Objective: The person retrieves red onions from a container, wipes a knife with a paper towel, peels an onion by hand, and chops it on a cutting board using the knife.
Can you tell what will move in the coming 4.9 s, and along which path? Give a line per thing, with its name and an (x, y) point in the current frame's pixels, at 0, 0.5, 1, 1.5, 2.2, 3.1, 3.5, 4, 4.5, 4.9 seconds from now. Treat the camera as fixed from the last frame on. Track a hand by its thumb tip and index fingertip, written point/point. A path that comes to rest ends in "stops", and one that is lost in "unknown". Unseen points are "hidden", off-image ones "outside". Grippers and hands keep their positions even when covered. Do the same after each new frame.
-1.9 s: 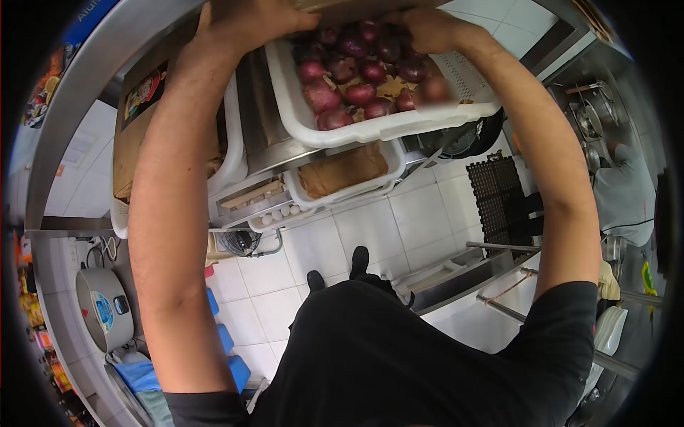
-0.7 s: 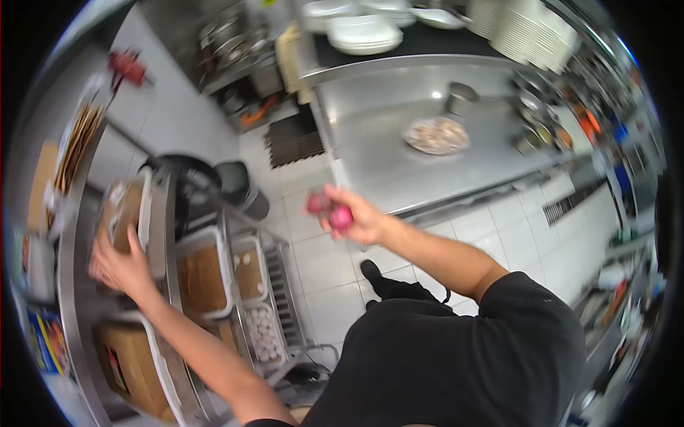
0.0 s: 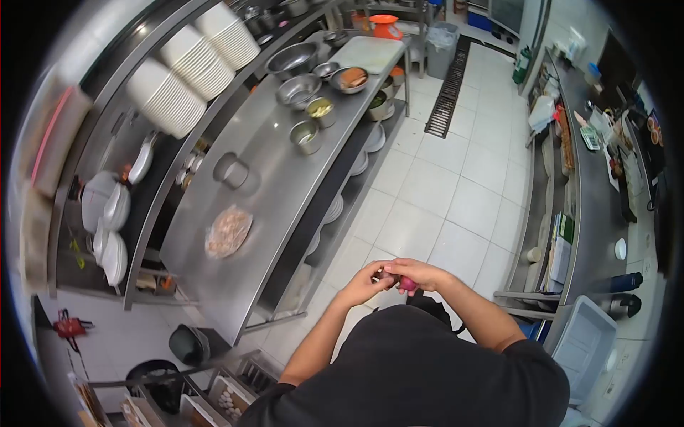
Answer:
bright red onion: (408, 283) (437, 173) (434, 90) (370, 41) (345, 56) (362, 49) (361, 54) (355, 51) (355, 65) (353, 69)
dark red onion: (384, 278) (420, 174) hidden hidden (341, 60) (343, 67) stops
knife with yellow handle: hidden hidden hidden (394, 21) (394, 21) (419, 24) (416, 40) (397, 48) (386, 57) (381, 65)
left hand: (392, 283)/(394, 266) (430, 173)/(427, 167) (437, 93)/(435, 87) (375, 41)/(366, 41) (347, 56)/(336, 54) (365, 48)/(356, 49) (364, 54)/(356, 53) (357, 48)/(351, 53) (358, 62)/(350, 67) (356, 66)/(348, 71)
right hand: (387, 268)/(384, 274) (434, 158)/(430, 167) (447, 76)/(442, 89) (430, 36)/(429, 42) (388, 16)/(387, 17) (421, 22)/(425, 22) (420, 37)/(424, 37) (403, 46)/(408, 48) (391, 56)/(396, 59) (386, 64)/(392, 68)

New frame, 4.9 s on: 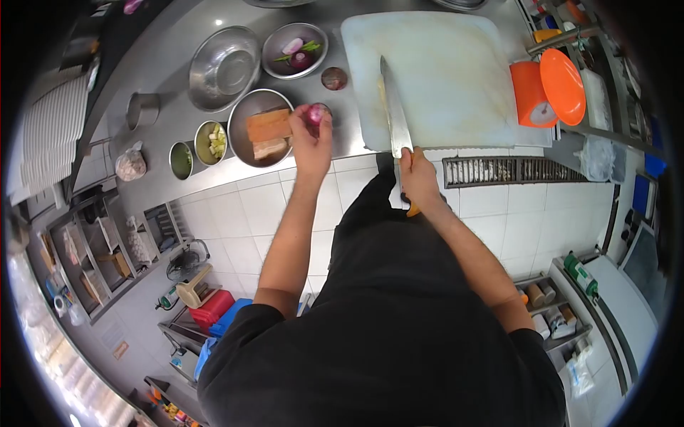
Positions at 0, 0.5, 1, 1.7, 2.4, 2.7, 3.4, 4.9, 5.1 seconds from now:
bright red onion: (317, 115) (346, 108) (328, 74) (292, 121) (286, 165) (301, 162) (308, 171) (293, 179) (292, 181)
knife with yellow handle: (401, 137) (410, 140) (464, 118) (471, 106) (465, 113) (370, 136) (363, 153) (385, 140) (377, 138)
left hand: (326, 116)/(309, 108) (352, 107)/(337, 91) (332, 73)/(320, 57) (298, 125)/(290, 103) (289, 167)/(287, 148) (304, 165)/(302, 145) (311, 173)/(310, 153) (294, 181)/(293, 164) (294, 184)/(292, 164)
right hand: (401, 151)/(406, 161) (411, 150)/(412, 161) (466, 123)/(462, 137) (467, 108)/(462, 124) (465, 119)/(463, 135) (379, 139)/(387, 146) (372, 156)/(381, 163) (389, 151)/(396, 159) (387, 151)/(395, 154)

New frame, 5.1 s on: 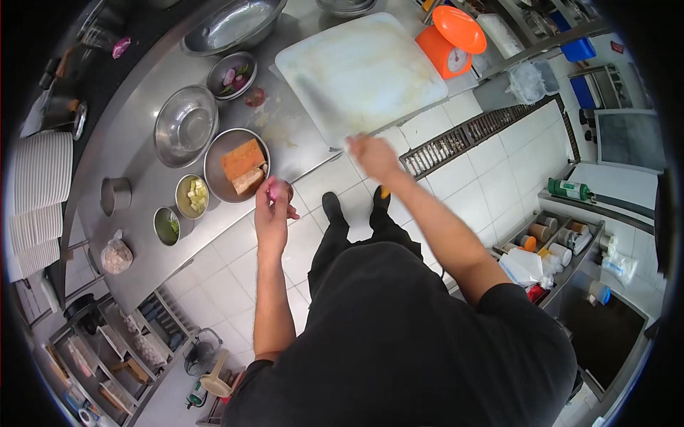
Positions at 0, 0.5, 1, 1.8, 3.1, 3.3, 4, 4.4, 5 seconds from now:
bright red onion: (280, 191) (277, 190) (274, 197) (262, 199) (357, 58) (375, 68) (380, 62) stops
knife with yellow handle: (338, 133) (325, 143) (434, 121) (403, 115) (463, 168) (528, 174) (580, 135) (592, 124) (595, 95)
left hand: (283, 191)/(275, 179) (277, 186)/(275, 178) (274, 192)/(272, 185) (262, 196)/(260, 187) (366, 61)/(354, 46) (384, 76)/(370, 49) (510, 114)/(502, 99) (586, 95)/(582, 88) unknown
right hand: (350, 139)/(358, 143) (336, 143)/(347, 149) (434, 125)/(435, 140) (403, 119)/(406, 133) (470, 173)/(466, 186) (531, 178)/(523, 189) (582, 135)/(576, 140) (593, 124)/(589, 128) (596, 97)/(595, 102)

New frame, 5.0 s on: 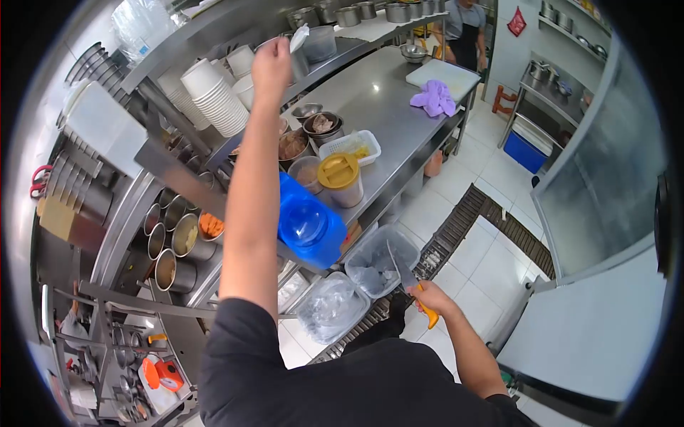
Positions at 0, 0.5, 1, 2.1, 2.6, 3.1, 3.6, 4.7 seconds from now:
knife with yellow handle: (409, 281) (412, 238) (416, 229) (428, 262) (277, 408) outside outside (155, 407)
white paper towel: (298, 39) (296, 40) (289, 43) (324, 295) (295, 402) outside outside (150, 398)
left hand: (288, 40)/(285, 44) (293, 33)/(289, 35) (290, 36)/(286, 46) (295, 302)/(302, 293) (283, 422)/(280, 404) outside outside (146, 400)/(144, 401)
right hand: (406, 290)/(413, 296) (413, 245)/(419, 251) (418, 233)/(426, 237) (440, 262)/(446, 262) (289, 413)/(298, 411) outside outside (155, 410)/(158, 408)

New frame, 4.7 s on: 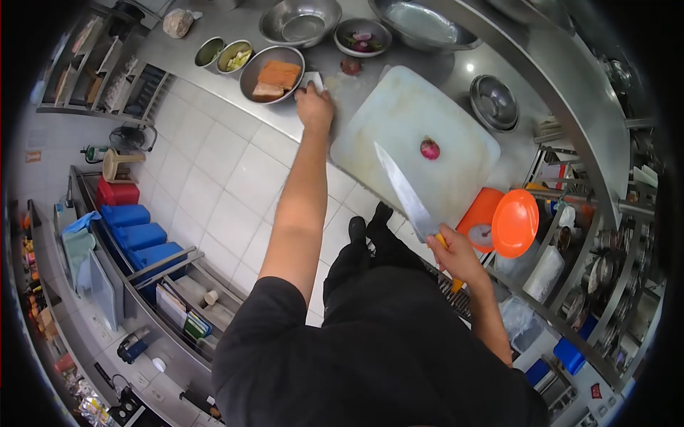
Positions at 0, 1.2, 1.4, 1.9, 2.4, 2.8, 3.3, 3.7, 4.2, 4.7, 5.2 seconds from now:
bright red onion: (430, 149) (430, 149) (430, 149) (420, 150) (410, 153) (411, 153) (411, 153) (409, 151) (418, 163) (417, 167) (415, 167)
knife with yellow handle: (422, 221) (434, 201) (431, 227) (421, 209) (426, 216) (423, 219) (418, 175) (416, 177) (440, 195) (428, 213) (427, 187)
white paper towel: (313, 82) (337, 83) (331, 85) stops
left hand: (324, 92)/(311, 83) (339, 95)/(341, 77) (402, 127)/(410, 110) (416, 162)/(425, 145) (407, 165)/(414, 146) (407, 164)/(413, 149) (406, 162)/(414, 146) (407, 162)/(417, 139) (417, 177)/(426, 155) (417, 180)/(421, 160) (412, 179)/(417, 161)
right hand: (428, 240)/(437, 246) (419, 214)/(421, 229) (421, 236)/(424, 248) (410, 222)/(416, 229) (415, 240)/(421, 240) (413, 246)/(419, 247) (409, 201)/(413, 199) (406, 198)/(412, 198) (429, 214)/(435, 216) (417, 238)/(424, 240) (413, 210)/(421, 211)

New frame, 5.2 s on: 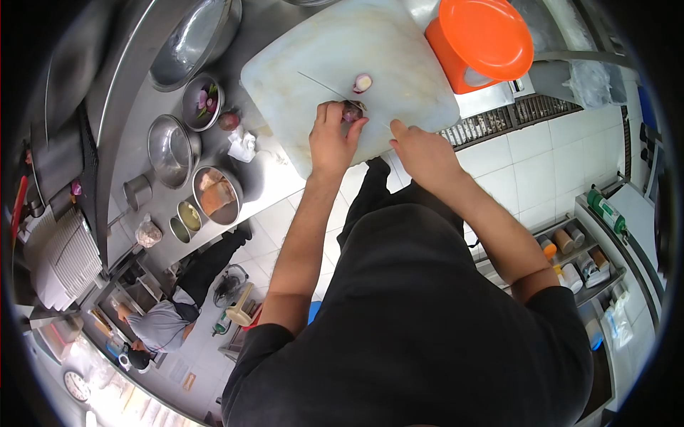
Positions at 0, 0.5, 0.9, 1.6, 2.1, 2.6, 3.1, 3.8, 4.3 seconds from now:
bright red onion: (351, 111) (342, 112) (334, 115) (334, 114) (330, 111) (327, 115) (304, 134) (311, 152) (314, 149)
knife with yellow handle: (376, 115) (362, 107) (391, 100) (390, 121) (374, 105) (368, 106) (361, 105) (344, 97) (344, 97)
onion end piece with stem: hidden (364, 103) (382, 96) stops
left hand: (363, 120)/(344, 107) (355, 119)/(335, 96) (342, 121)/(327, 107) (347, 120)/(328, 111) (343, 114)/(324, 107) (338, 118)/(321, 114) (314, 139)/(297, 133) (321, 159)/(304, 150) (323, 153)/(305, 147)
right hand: (394, 144)/(402, 135) (377, 130)/(382, 122) (397, 122)/(406, 115) (392, 150)/(402, 143) (376, 134)/(386, 129) (372, 133)/(381, 125) (361, 132)/(365, 116) (320, 153)/(305, 137) (328, 154)/(316, 138)

